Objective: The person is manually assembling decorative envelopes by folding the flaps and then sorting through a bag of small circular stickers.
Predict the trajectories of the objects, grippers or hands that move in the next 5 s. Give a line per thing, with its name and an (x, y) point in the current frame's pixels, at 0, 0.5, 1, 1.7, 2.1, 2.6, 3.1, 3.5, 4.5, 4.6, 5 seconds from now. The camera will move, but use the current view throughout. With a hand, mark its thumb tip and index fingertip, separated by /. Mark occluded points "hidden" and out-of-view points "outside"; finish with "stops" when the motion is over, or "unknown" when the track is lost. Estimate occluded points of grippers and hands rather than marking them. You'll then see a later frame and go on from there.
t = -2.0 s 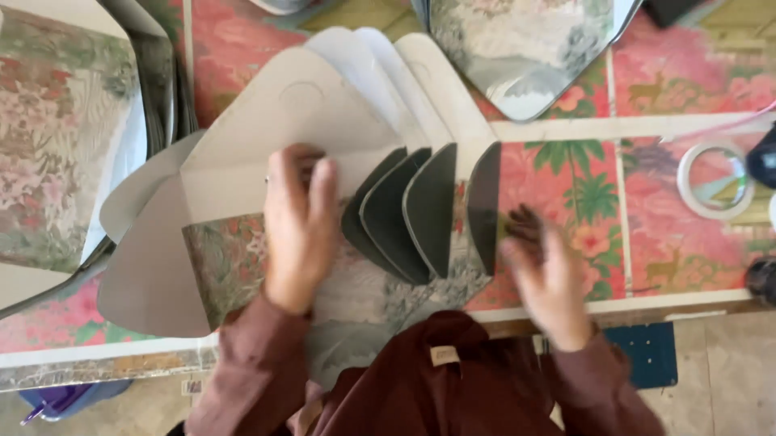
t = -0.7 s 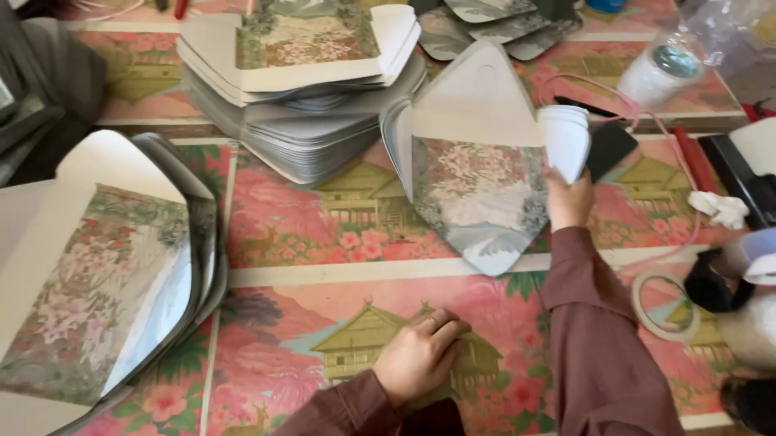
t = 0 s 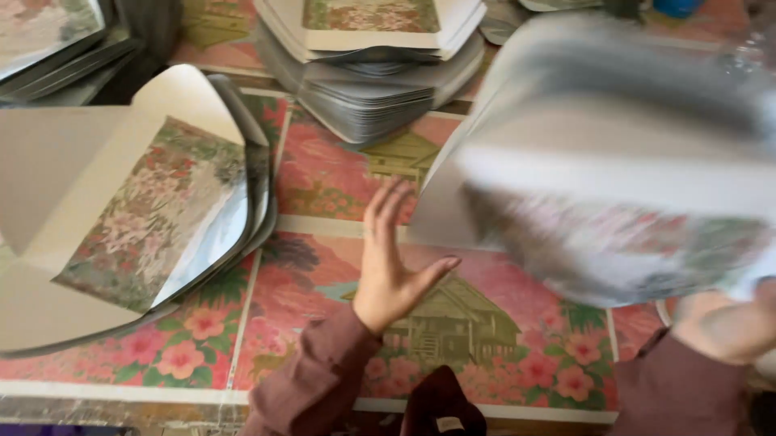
stack of floral envelope blanks: (612, 194) (517, 255) (468, 233) (472, 283) (471, 283) (478, 284) (467, 282) (464, 276) (473, 269) (469, 266) (457, 269)
left hand: (456, 263)/(415, 195) (426, 260)/(416, 215) (399, 278)/(382, 255) (533, 343)/(562, 327) (523, 338)/(541, 305) (506, 291)/(515, 271) (491, 301)/(504, 289) (484, 298)/(500, 286) (489, 312)/(499, 320) (487, 300)/(498, 303) (495, 304)/(507, 289)
right hand: (686, 259)/(713, 221) (619, 297)/(627, 267) (581, 282)/(594, 271) (559, 299)/(592, 288) (580, 300)/(599, 287) (592, 268)/(580, 241) (695, 216)/(631, 228) (561, 257)/(536, 281) (605, 293)/(602, 286) (632, 286)/(611, 279) (567, 232)/(540, 225)

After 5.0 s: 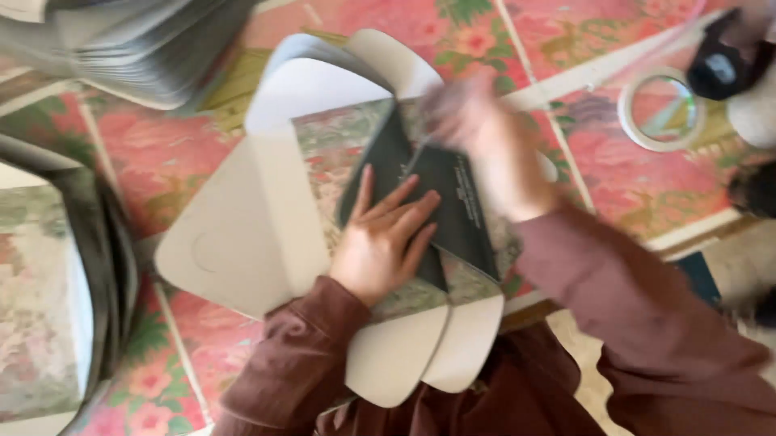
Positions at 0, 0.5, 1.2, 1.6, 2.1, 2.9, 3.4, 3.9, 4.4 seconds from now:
stack of floral envelope blanks: (364, 212) (353, 212) (381, 212) (358, 218) (343, 217) (389, 177) (373, 185) (380, 184) (381, 207)
left hand: (429, 224)/(436, 200) (421, 217)/(429, 196) (474, 254)/(466, 246) (412, 241)/(422, 220) (419, 229)/(427, 206) (410, 208)/(423, 199) (401, 212)/(417, 202) (407, 218)/(424, 204) (420, 225)/(435, 203)
right hand: (468, 105)/(436, 107) (492, 153)/(452, 196) (521, 171)/(544, 146) (578, 136)/(560, 133) (559, 34)/(487, 67) (623, 327)/(624, 322) (473, 315)/(480, 304) (489, 362)/(487, 351) unknown

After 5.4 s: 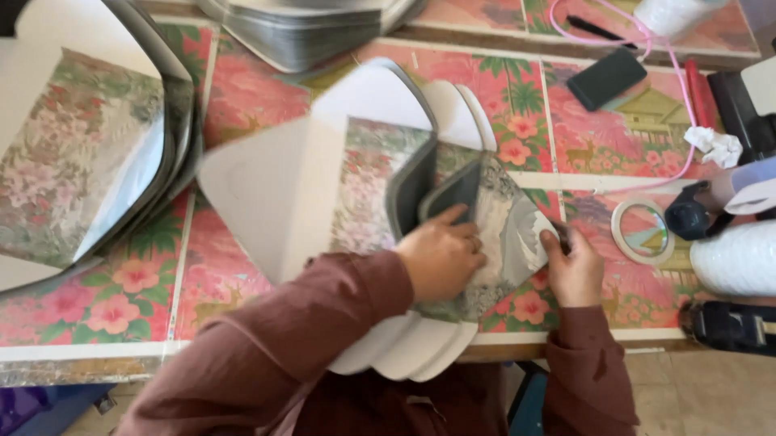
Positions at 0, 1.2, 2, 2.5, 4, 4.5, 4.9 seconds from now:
stack of floral envelope blanks: (382, 212) (404, 215) (433, 212) hidden (477, 204) (566, 168) (468, 218)
thick stack of floral envelope blanks: (79, 151) (79, 151) (4, 145) (395, 168) hidden hidden hidden
left hand: (472, 271)/(468, 269) (452, 223)/(460, 192) (60, 176)/(38, 155) (424, 344)/(438, 299) (359, 181)/(343, 112) (399, 195)/(386, 91) (374, 170)/(356, 173)
right hand: (543, 236)/(554, 225) (486, 303)/(504, 255) (531, 281)/(525, 243) (586, 262)/(559, 240) (603, 183)/(604, 173) (634, 223)/(631, 200) (562, 235)/(556, 219)

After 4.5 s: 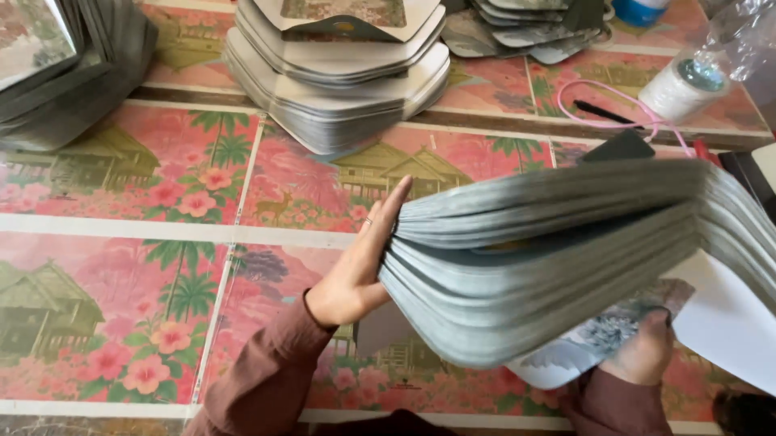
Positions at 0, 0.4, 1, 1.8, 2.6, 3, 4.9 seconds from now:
stack of floral envelope blanks: (570, 260) (481, 291) (435, 310) (435, 310) (447, 279) (440, 259) (409, 244)
left hand: (414, 278)/(405, 186) (393, 245)/(376, 245) (249, 258)/(341, 222) (315, 340)/(292, 261) (333, 281)/(315, 241) (312, 246)/(305, 221) (329, 231)/(299, 206)
right hand: (645, 308)/(642, 282) (577, 307)/(571, 289) (639, 314)/(634, 281) (621, 339)/(601, 311) (581, 328)/(571, 293) (581, 328)/(576, 300) unknown

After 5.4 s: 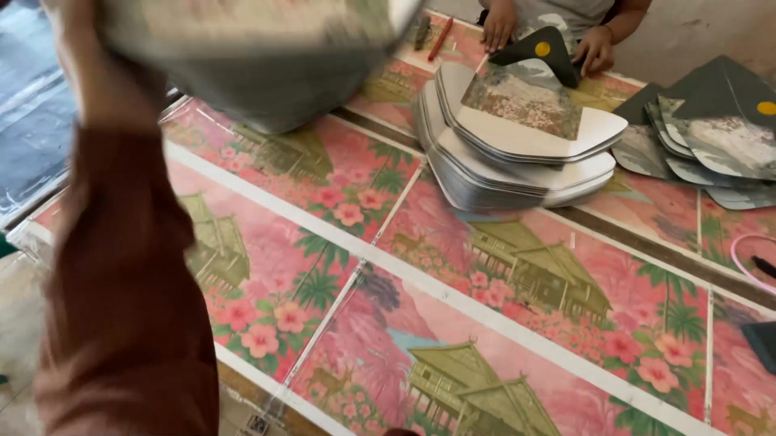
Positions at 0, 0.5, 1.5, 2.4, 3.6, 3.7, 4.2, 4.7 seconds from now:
left hand: (154, 78)/(136, 60) (444, 278)/(453, 249) (543, 346)/(563, 305) (561, 296)/(559, 249) (528, 381)/(545, 348) (524, 371)/(537, 349) (522, 349)/(532, 335) (527, 299)/(518, 259)

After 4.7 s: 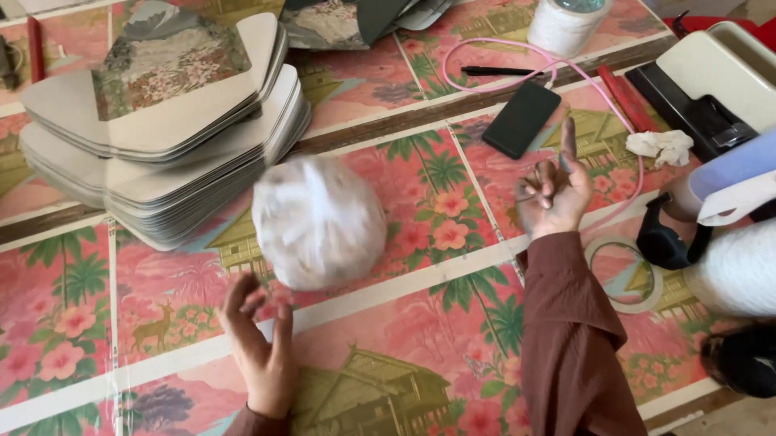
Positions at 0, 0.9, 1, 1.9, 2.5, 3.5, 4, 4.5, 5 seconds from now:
knotted clear plastic bag of stickers: (319, 222) (362, 264) (365, 264) (367, 264) (380, 274) (373, 358) (368, 349) (388, 348) (386, 403)
left hand: (281, 305)/(242, 276) (310, 277)/(297, 226) (317, 278)/(307, 221) (316, 261)/(315, 229) (336, 267)/(323, 231) (319, 370)/(318, 327) (317, 361)/(320, 325) (332, 357)/(316, 317) (363, 386)/(346, 355)
right hand: (561, 155)/(565, 120) (590, 150)/(543, 133) (592, 150)/(544, 133) (585, 149)/(538, 136) (535, 154)/(505, 145) outside outside unknown

